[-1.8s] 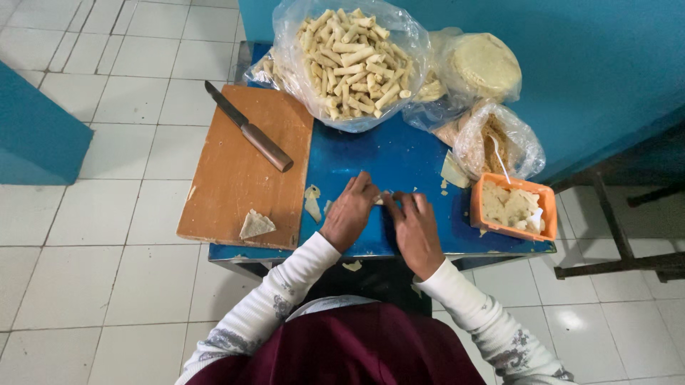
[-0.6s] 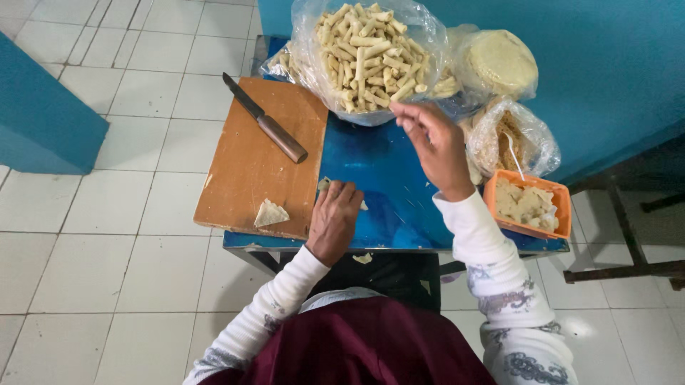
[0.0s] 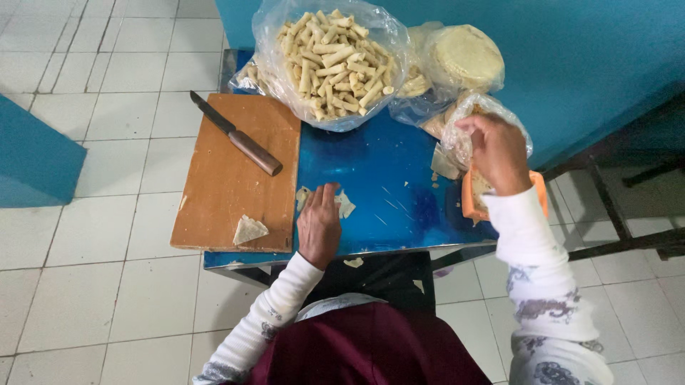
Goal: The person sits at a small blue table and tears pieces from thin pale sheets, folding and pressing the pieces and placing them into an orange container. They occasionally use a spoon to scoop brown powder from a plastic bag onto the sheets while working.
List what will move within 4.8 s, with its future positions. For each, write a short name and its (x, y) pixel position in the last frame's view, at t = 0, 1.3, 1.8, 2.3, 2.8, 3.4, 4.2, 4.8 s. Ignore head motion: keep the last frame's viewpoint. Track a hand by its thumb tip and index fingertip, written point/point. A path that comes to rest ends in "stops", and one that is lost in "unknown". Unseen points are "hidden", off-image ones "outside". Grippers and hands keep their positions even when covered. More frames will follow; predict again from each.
stack of pale wrapper sheets: (413, 83) hidden hidden (394, 149) (376, 186) (370, 196) (366, 186) (365, 199)
left hand: (337, 204)/(336, 187) (355, 211)/(351, 194) (354, 210)/(349, 192) (382, 185)/(369, 164) (369, 176)/(369, 180) (366, 173)/(369, 179) (347, 188)/(361, 188) (365, 192)/(362, 197)
right hand: (473, 125)/(457, 119) (430, 75)/(417, 17) (424, 74)/(424, 15) (410, 144)/(409, 120) (380, 190)/(378, 163) (380, 198)/(378, 170) (369, 206)/(372, 189) (381, 197)/(379, 201)

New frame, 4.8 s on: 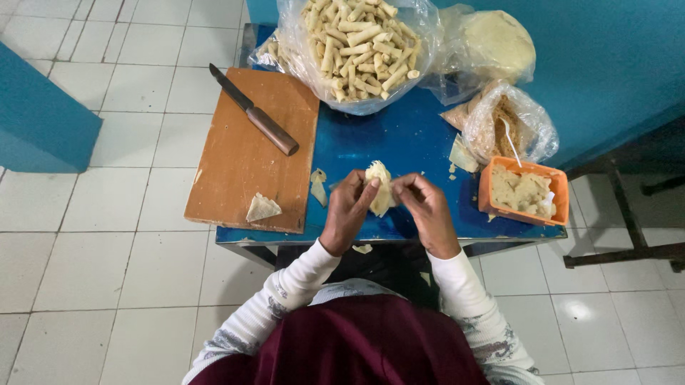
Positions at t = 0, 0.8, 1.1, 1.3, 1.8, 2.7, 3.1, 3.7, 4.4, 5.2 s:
stack of pale wrapper sheets: (379, 187) (369, 195) (357, 189) (354, 186) (375, 181) (357, 191) (362, 189) (376, 187) stops
thin pale wrapper sheet: hidden (391, 186) (417, 132) (391, 157) (396, 158) hidden hidden hidden hidden hidden
left hand: (381, 179)/(377, 185) (367, 188)/(361, 192) (349, 181)/(346, 184) (344, 180)/(344, 181) (361, 177)/(369, 181) (341, 176)/(348, 181) (353, 178)/(355, 180) (365, 181)/(371, 187) (381, 186)/(374, 187) (381, 189)/(373, 189)
right hand: (397, 186)/(393, 190) (401, 183)/(398, 182) (418, 146)/(421, 144) (396, 172)/(393, 167) (379, 198)/(386, 177) (401, 168)/(399, 163) (401, 182)/(397, 175) (385, 181)/(385, 176) (388, 188)/(383, 188) (382, 191)/(382, 191)

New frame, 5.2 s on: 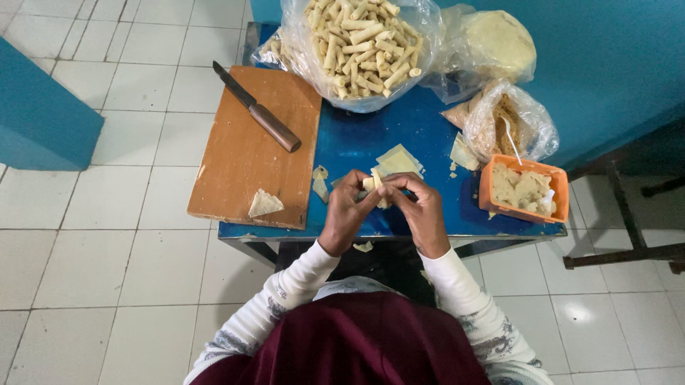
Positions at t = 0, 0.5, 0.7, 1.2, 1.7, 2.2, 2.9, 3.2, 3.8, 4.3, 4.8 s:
stack of pale wrapper sheets: (377, 188) (375, 189) (373, 188) (377, 185) (368, 186) (354, 182) (367, 183) (361, 182) (358, 183) (357, 183) (376, 185)
thin pale wrapper sheet: hidden hidden hidden hidden (403, 181) (398, 166) hidden hidden hidden hidden hidden
thin pale wrapper sheet: hidden hidden hidden hidden hidden hidden hidden hidden (424, 155) (397, 167) (396, 166)
left hand: (383, 187)/(375, 187) (375, 189)/(374, 190) (370, 185)/(372, 186) (384, 187)/(378, 185) (356, 180)/(356, 179) (344, 178)/(346, 176) (355, 180)/(360, 183) (346, 180)/(349, 180) (342, 181)/(345, 181) (340, 182)/(345, 181) (370, 185)/(369, 186)
right hand: (383, 189)/(383, 189) (392, 188)/(389, 189) (404, 182)/(399, 181) (394, 188)/(390, 189) (425, 177)/(417, 172) (401, 178)/(400, 170) (431, 168)/(423, 161) (399, 189)/(400, 179) (443, 147)/(439, 146) (393, 183)/(394, 176) (378, 199)/(387, 182)

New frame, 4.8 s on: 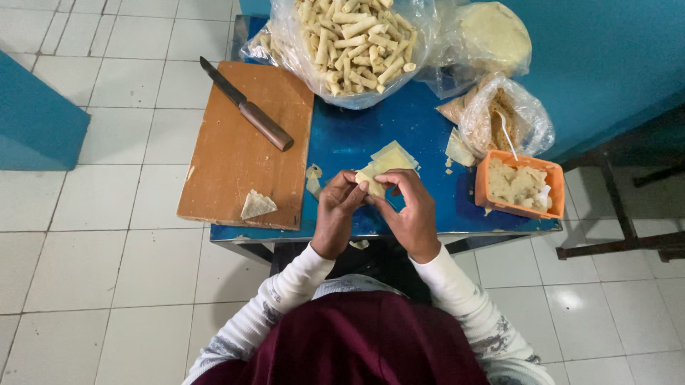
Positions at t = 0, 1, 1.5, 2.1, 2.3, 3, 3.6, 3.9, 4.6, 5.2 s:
stack of pale wrapper sheets: (370, 183) (352, 184) (344, 183) (366, 183) (357, 182) stops
thin pale wrapper sheet: hidden (413, 172) (392, 167) hidden hidden hidden hidden hidden hidden hidden
left hand: (365, 183)/(364, 183) (333, 177)/(340, 181) (326, 179)/(331, 180) (351, 179)/(358, 183) (342, 178)/(349, 182) stops
right hand: (373, 197)/(382, 179) (426, 165)/(423, 162) (396, 189)/(389, 179) (406, 175)/(403, 169) (398, 179)/(399, 172) (396, 185)/(391, 179) (402, 180)/(395, 171) (408, 175)/(403, 164) (412, 166)/(409, 161) (404, 169)/(410, 167)

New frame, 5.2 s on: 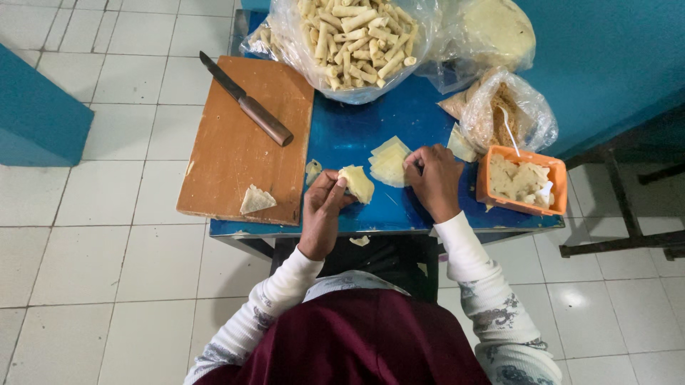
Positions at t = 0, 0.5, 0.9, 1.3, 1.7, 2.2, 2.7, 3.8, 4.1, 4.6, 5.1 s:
stack of pale wrapper sheets: (356, 183) (372, 181) (374, 184) (377, 188) (378, 191) (372, 187) (360, 186) (370, 181) (374, 185) (356, 179) (355, 179)
thin pale wrapper sheet: hidden hidden hidden hidden hidden (397, 176) (417, 180) (395, 168) (395, 168) (395, 168) hidden
thin pale wrapper sheet: hidden hidden hidden hidden hidden hidden hidden hidden hidden (424, 162) (395, 176)
left hand: (341, 177)/(349, 182) (361, 181)/(368, 182) (368, 184)/(373, 187) (375, 186)/(374, 190) (372, 186)/(373, 189) (371, 182)/(363, 181) (352, 182)/(347, 182) (361, 185)/(363, 184) (366, 184)/(370, 187) (335, 172)/(340, 175) (334, 174)/(341, 176)
right hand: (405, 165)/(411, 163) (385, 193)/(392, 180) (388, 189)/(387, 188) (387, 185)/(387, 187) (391, 185)/(385, 189) (411, 176)/(401, 174) (434, 179)/(431, 178) (382, 193)/(388, 179) (381, 189)/(381, 187) (429, 168)/(429, 162) (391, 194)/(389, 186)

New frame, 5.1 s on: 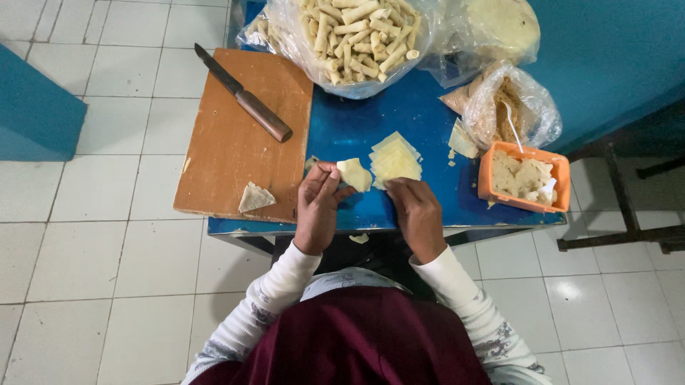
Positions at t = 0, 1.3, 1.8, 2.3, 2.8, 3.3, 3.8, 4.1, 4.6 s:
stack of pale wrapper sheets: (354, 174) (357, 179) (338, 178) (369, 193) (382, 200) (391, 200) (385, 198) (385, 198) hidden
torn pale wrapper piece: (341, 172) (341, 172) (341, 172) (341, 172) (341, 172) (341, 172) (357, 178) (355, 177) (394, 196)
thin pale wrapper sheet: hidden (418, 170) (395, 176) (396, 173) (396, 173) hidden hidden hidden hidden
left hand: (333, 170)/(341, 172) (340, 176)/(339, 174) (328, 173)/(313, 175) (372, 190)/(353, 174) (384, 197)/(367, 182) (379, 193)/(369, 172) (339, 172)/(339, 165) (338, 168)/(341, 161) (391, 190)/(383, 166)
right hand: (391, 190)/(389, 181) (438, 167)/(437, 164) (392, 196)/(392, 191) (384, 203)/(385, 193) (412, 191)/(411, 185) (405, 187)/(417, 166) (400, 188)/(416, 159) (402, 180)/(404, 159) (404, 191)/(414, 186)

